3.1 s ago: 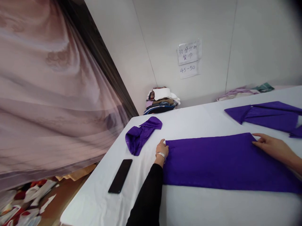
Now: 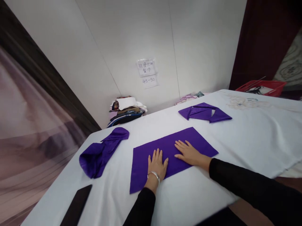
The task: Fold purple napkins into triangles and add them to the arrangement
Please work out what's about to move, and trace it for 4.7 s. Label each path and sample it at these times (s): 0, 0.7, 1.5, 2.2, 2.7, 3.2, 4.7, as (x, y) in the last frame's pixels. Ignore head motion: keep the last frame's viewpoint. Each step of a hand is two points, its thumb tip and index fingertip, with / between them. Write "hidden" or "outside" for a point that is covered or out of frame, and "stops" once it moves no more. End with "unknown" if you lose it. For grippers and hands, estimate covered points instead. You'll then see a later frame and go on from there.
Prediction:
purple napkin: (169, 156) (169, 156) (169, 156) (169, 156) (169, 156) (174, 154) (189, 147)
left hand: (166, 159)/(161, 151) (145, 168)/(139, 161) (144, 149)/(137, 147) (168, 156)/(160, 148) (136, 170)/(129, 166) (141, 163)/(139, 163) (182, 151)/(177, 144)
right hand: (176, 157)/(173, 146) (187, 151)/(185, 141) (179, 136)/(179, 130) (171, 155)/(169, 145) (193, 146)/(191, 138) (177, 160)/(173, 149) (196, 136)/(194, 127)

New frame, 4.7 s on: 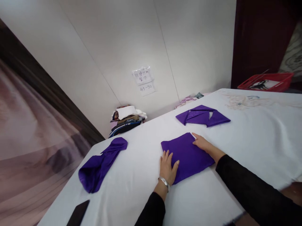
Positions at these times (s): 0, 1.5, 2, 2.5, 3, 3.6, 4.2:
left hand: (177, 161)/(173, 153) (178, 162)/(171, 152) (186, 178)/(178, 161) (191, 188)/(180, 166) (191, 188)/(180, 166) (189, 185)/(179, 165) (179, 176)/(184, 166)
right hand: (192, 143)/(191, 133) (180, 166)/(177, 154) (161, 164)/(158, 153) (152, 152)/(152, 145) (151, 140)/(152, 138) (198, 167)/(192, 155) (206, 179)/(196, 164)

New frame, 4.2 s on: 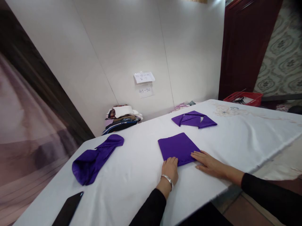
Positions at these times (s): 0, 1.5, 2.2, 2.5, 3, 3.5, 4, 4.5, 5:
purple napkin: (178, 149) (167, 162) (166, 159) (166, 160) (167, 159) (167, 159) (165, 160) (166, 164) (166, 167)
left hand: (174, 166)/(178, 159) (150, 182)/(156, 174) (165, 181)/(167, 179) (165, 180)/(166, 181) (168, 183)/(168, 182) (176, 177)/(177, 172) (172, 171)/(175, 169) (170, 179)/(172, 174) (166, 177)/(168, 178)
right hand: (197, 167)/(189, 156) (191, 154)/(188, 154) (190, 158)/(186, 157) (188, 156)/(188, 160) (192, 157)/(189, 161) unknown

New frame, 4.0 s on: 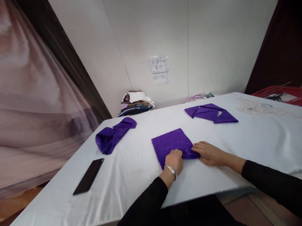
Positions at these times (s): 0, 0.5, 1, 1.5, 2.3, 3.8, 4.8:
purple napkin: (173, 147) (173, 151) (172, 153) (168, 154) (164, 157) stops
left hand: (179, 158)/(182, 157) (176, 164)/(178, 161) (173, 162)/(175, 163) (166, 156)/(166, 164) (151, 183)/(148, 169) (142, 179)/(143, 172) (154, 152)/(154, 146)
right hand: (202, 158)/(191, 151) (192, 177)/(183, 157) (192, 166)/(182, 154) (186, 150)/(179, 147) (167, 144)/(169, 146) (162, 146)/(164, 147) (163, 143)/(160, 145)

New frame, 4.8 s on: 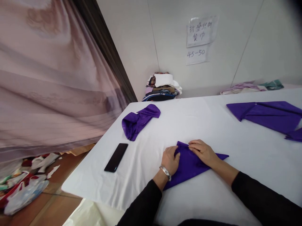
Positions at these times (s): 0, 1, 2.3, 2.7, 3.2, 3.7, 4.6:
purple napkin: (189, 164) (189, 164) (185, 163) (190, 158) (191, 157) (192, 157) (208, 157)
left hand: (178, 154)/(179, 147) (179, 152)/(178, 144) (177, 144)/(177, 139) (195, 169)/(189, 151) (194, 167)/(187, 150) (196, 168)/(187, 151) (209, 165)/(209, 153)
right hand: (191, 148)/(187, 148) (188, 147)/(185, 148) (189, 147)/(186, 146) (189, 146)/(185, 143) (202, 145)/(199, 137) (215, 146)/(211, 140) (205, 167)/(199, 150)

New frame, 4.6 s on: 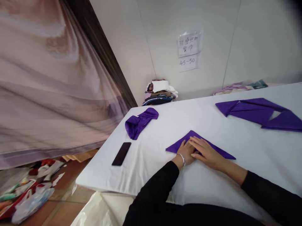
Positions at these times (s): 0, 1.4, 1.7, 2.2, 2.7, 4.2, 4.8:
purple napkin: (197, 146) (190, 145) (191, 144) (190, 145) (190, 144) (194, 142) (194, 142)
left hand: (199, 153)/(200, 143) (167, 149)/(169, 149) (167, 148)/(169, 150) (168, 148)/(168, 151) (166, 148)/(167, 149) (191, 150)/(186, 139) (187, 149)/(183, 138)
right hand: (195, 153)/(190, 141) (197, 137)/(194, 129) (195, 134)/(192, 126) (195, 133)/(193, 127) (195, 133)/(193, 128) (212, 149)/(209, 138) (183, 144)/(183, 133)

